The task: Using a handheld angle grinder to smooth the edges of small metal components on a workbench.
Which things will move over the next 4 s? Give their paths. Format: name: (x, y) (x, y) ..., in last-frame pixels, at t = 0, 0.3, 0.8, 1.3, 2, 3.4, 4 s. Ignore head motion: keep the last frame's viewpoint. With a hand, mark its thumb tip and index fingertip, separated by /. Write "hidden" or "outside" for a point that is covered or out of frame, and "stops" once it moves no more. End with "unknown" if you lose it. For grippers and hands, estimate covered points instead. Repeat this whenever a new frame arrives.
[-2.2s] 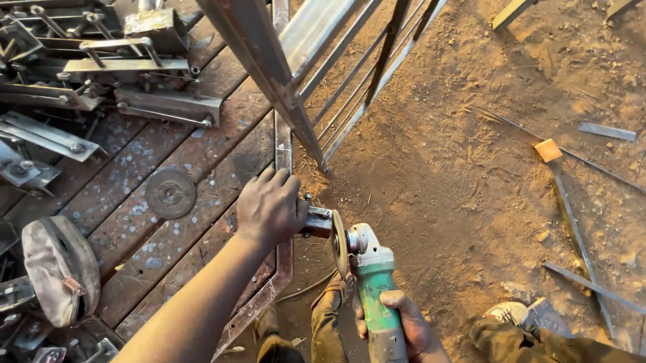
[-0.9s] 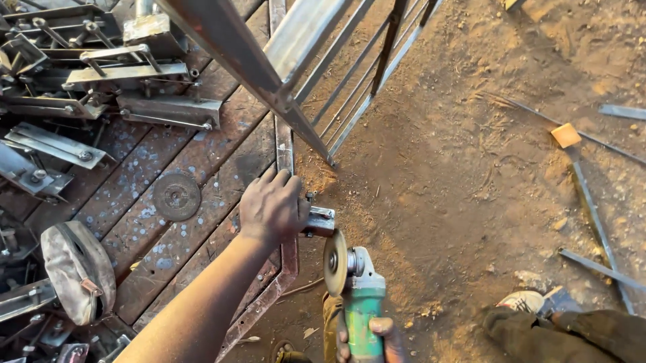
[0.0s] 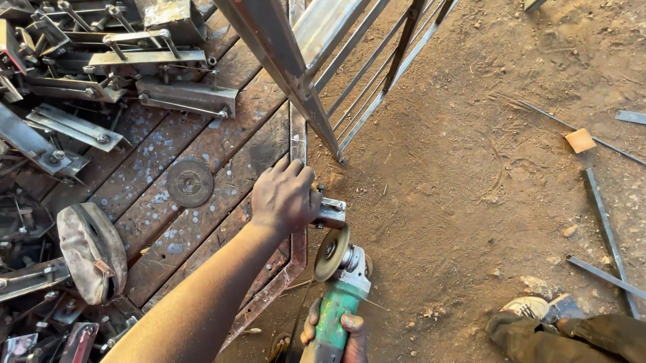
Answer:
green angle grinder: (339, 300) (334, 300) (336, 303) (336, 299) (342, 289) (355, 251) (375, 245)
steel bracket with bolts: (323, 211) (322, 209) (322, 210) (321, 210) (321, 203) (324, 180) (324, 176)
left hand: (312, 190)/(303, 185) (311, 188)/(302, 185) (311, 188)/(301, 186) (308, 187)/(300, 187) (307, 182)/(298, 182) (305, 159)/(296, 160) (304, 159)/(296, 159)
right hand: (343, 318)/(320, 299) (336, 318)/(317, 302) (336, 317)/(321, 294) (337, 313)/(320, 292) (340, 304)/(328, 288) (358, 264)/(336, 248) (371, 255)/(364, 234)

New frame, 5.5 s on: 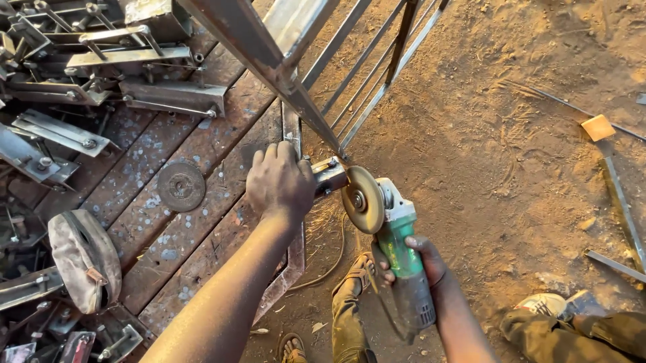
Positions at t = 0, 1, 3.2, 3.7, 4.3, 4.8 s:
green angle grinder: (398, 242) (371, 263) (552, 308) outside outside outside
steel bracket with bolts: (321, 178) (320, 181) (181, 362) outside outside outside
right hand: (408, 240)/(374, 241) (367, 269)/(358, 255) (561, 316)/(493, 311) outside outside outside

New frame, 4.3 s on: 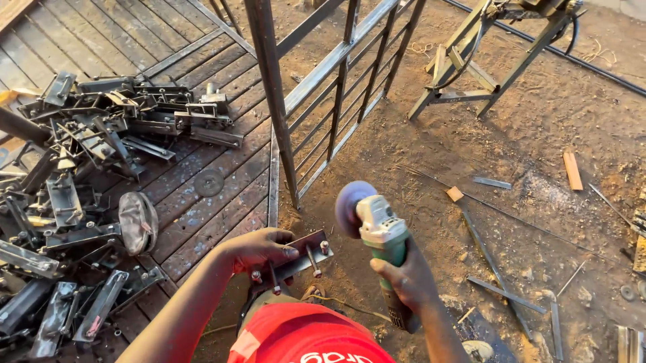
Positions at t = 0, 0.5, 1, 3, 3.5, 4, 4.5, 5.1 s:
green angle grinder: (388, 247) (382, 248) (390, 245) (382, 220) (353, 216) (316, 210) (313, 216) (306, 223)
steel bracket with bolts: (293, 259) (293, 252) (304, 254) (33, 282) stops
steel bracket with bolts: hidden hidden hidden hidden hidden (151, 150) (171, 181) (170, 198)
left hand: (298, 255)/(299, 254) (300, 248)/(301, 247) (308, 254)/(318, 247) (89, 200)/(93, 199) (70, 117)/(58, 118) (151, 160)/(152, 151) (191, 198)/(200, 184) (176, 206)/(185, 196)
right hand: (373, 264)/(386, 236) (369, 268)/(386, 239) (375, 260)/(387, 232) (378, 232)/(372, 248) unknown

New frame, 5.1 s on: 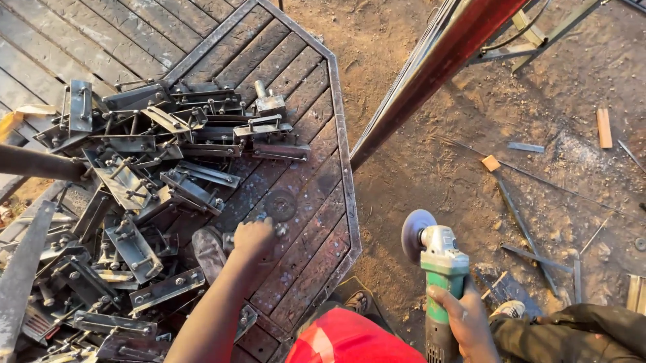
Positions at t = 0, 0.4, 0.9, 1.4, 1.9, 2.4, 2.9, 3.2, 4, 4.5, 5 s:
green angle grinder: (443, 277) (433, 274) (432, 274) (451, 280) (438, 288) (419, 275) (427, 271) (428, 267) (434, 280) (434, 280) (426, 273)
steel bracket with bolts: (252, 235) (301, 237) (302, 243) (319, 252) (329, 237) (356, 233) (365, 227) (369, 229) (371, 238) (363, 242) (368, 243)
left hand: (263, 244)/(266, 230) (287, 203)/(307, 223) (280, 220)/(298, 230) (325, 228)/(312, 233) (310, 210)/(328, 219) (342, 206)/(351, 217) (349, 204)/(361, 226) (354, 194)/(364, 217) (353, 212)/(376, 213) (354, 217)/(365, 229) (365, 211)/(375, 227)
right hand: (432, 287)/(442, 270) (422, 285)/(431, 265) (422, 287)/(431, 260) (440, 295)/(446, 273) (430, 303)/(431, 280) (404, 286)/(414, 263) (411, 284)/(418, 263) (413, 281)/(419, 263) (429, 296)/(424, 275) (425, 295)/(426, 268) (409, 287)/(423, 262)

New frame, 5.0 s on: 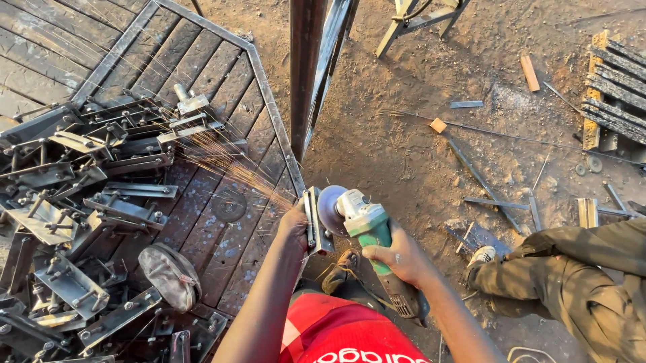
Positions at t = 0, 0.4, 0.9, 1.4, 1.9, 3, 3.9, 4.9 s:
green angle grinder: (372, 234) (371, 235) (379, 234) (382, 231) (379, 234) (389, 251) (394, 253) (397, 258)
steel bracket with bolts: (316, 220) (314, 216) (319, 212) (319, 209) (317, 210) (309, 180) (318, 182) (314, 183)
left hand: (307, 190)/(319, 203) (307, 186)/(319, 199) (306, 186)/(318, 199) (307, 184)/(318, 196) (301, 186)/(315, 198) (289, 159)/(300, 165) (296, 166)/(312, 164) (288, 165)/(302, 164)
right hand: (356, 250)/(371, 225) (355, 250)/(369, 224) (364, 247)/(378, 222) (369, 247)/(384, 223) (369, 251)/(382, 226) (376, 269)/(377, 247) (383, 273)/(377, 250) (389, 277)/(387, 250)

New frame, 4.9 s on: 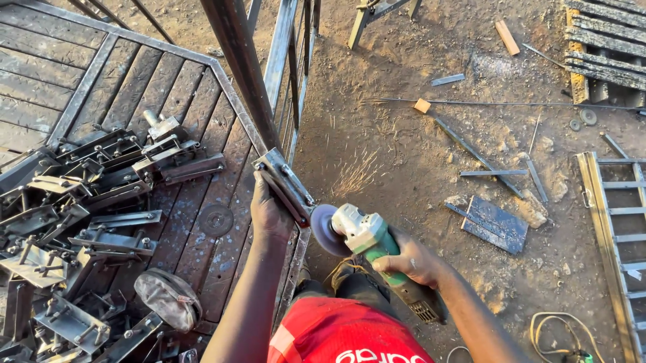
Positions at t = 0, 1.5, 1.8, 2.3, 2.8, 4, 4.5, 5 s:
green angle grinder: (378, 246) (376, 225) (378, 230) (381, 234) (382, 239) (363, 223) (362, 230) (365, 246)
steel bracket with bolts: (285, 187) (300, 247) (286, 233) (272, 217) (250, 243) (311, 234) (311, 215) (295, 196)
left hand: (255, 173)/(269, 170) (289, 212)/(301, 232) (270, 203)/(286, 215) (258, 212)/(257, 212) (247, 254)/(222, 250) (285, 207)/(314, 221) (276, 191)/(305, 197) (260, 189)/(297, 184)
right hand: (371, 267)/(369, 240) (363, 241)/(381, 219) (367, 241)/(371, 223) (368, 246)/(375, 230) (370, 249)/(379, 231) (349, 241)/(373, 219) (353, 253)/(375, 231) (359, 269)/(377, 229)

